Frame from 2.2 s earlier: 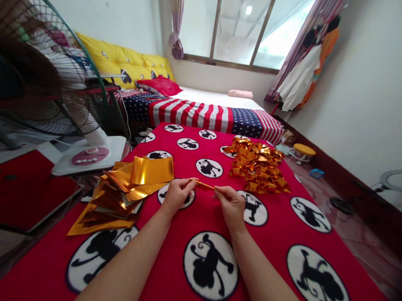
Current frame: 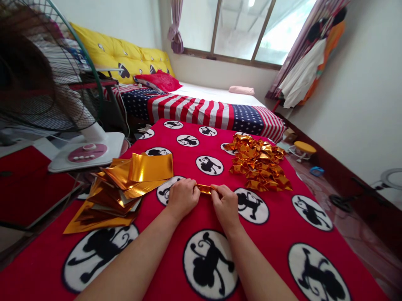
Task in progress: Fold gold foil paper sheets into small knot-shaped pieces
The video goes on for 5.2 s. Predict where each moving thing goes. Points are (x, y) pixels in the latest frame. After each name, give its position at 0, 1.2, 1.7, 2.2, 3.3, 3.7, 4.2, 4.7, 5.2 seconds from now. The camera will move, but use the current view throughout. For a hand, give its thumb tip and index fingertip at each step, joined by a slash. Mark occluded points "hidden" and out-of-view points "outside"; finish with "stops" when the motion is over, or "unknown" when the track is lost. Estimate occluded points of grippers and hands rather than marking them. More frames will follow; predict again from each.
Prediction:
left hand: (195, 187)/(196, 191) (201, 185)/(198, 192) (201, 184)/(199, 193) (204, 184)/(201, 194) (205, 184)/(203, 196) stops
right hand: (215, 190)/(209, 188) (216, 189)/(211, 191) (218, 187)/(214, 192) (216, 186)/(216, 196) stops

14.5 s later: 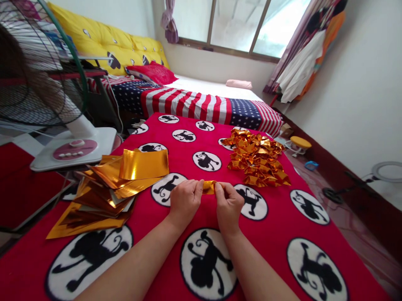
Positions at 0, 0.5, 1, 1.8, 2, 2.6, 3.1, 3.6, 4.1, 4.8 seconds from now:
folded gold foil piece: (209, 187) (216, 177) (247, 169) hidden hidden hidden hidden hidden hidden hidden
gold foil sheet with white back: (145, 164) (145, 164) (145, 164) (145, 164) (145, 164) (150, 164) (154, 165) (154, 165) (156, 165) (164, 163)
left hand: (202, 180)/(200, 193) (199, 177)/(192, 191) (198, 178)/(193, 191) (184, 173)/(187, 166) (170, 173)/(166, 154) (166, 169)/(164, 164) (169, 170)/(163, 167) (167, 174)/(168, 169) (171, 175)/(169, 170) (169, 164)/(170, 163)
right hand: (218, 185)/(214, 190) (226, 179)/(223, 177) (253, 168)/(252, 166) (239, 173)/(237, 166) (226, 176)/(222, 170) (225, 178)/(220, 175) stops

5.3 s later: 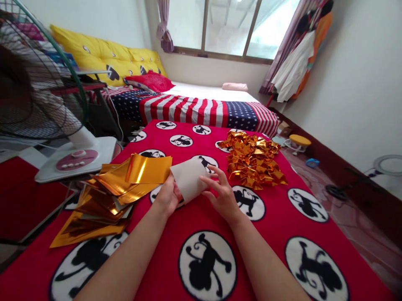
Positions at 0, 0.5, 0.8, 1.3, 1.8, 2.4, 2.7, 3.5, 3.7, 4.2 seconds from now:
gold foil sheet with white back: (190, 179) (193, 186) (201, 182) (199, 178) (201, 181) (201, 185) stops
left hand: (177, 164)/(188, 168) (196, 183)/(193, 174) (191, 180)/(186, 167) (198, 186)/(196, 193) (200, 186)/(199, 179) (199, 184)/(196, 175) (198, 183)/(198, 180) (200, 186)/(198, 182) (200, 184)/(198, 182) (196, 181)/(192, 189)
right hand: (206, 190)/(202, 177) (212, 187)/(203, 179) (215, 187)/(206, 185) (208, 184)/(207, 190) (210, 182)/(214, 184) (209, 182)/(208, 184) (209, 182)/(208, 186) (212, 180)/(214, 189) (213, 179)/(218, 191) (210, 182)/(211, 187)

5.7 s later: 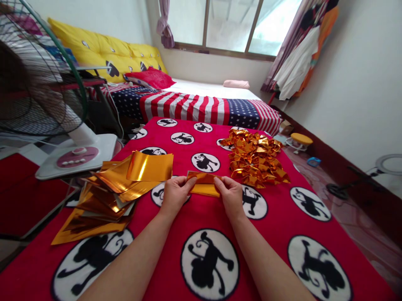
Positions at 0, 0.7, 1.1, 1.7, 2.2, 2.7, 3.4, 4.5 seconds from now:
gold foil sheet with white back: (204, 184) (204, 184) (204, 184) (202, 191) stops
left hand: (198, 178)/(194, 188) (199, 178)/(195, 187) (198, 178)/(194, 189) (195, 186)/(189, 191) (195, 186)/(190, 177) (197, 190)/(201, 189) (194, 190)/(195, 191) (196, 194)/(200, 189)
right hand: (215, 178)/(219, 190) (216, 178)/(220, 190) (216, 178)/(219, 190) (212, 185)/(215, 194) (212, 187)/(215, 193) (212, 185)/(214, 191) (173, 189)/(188, 166) (202, 197)/(208, 179)

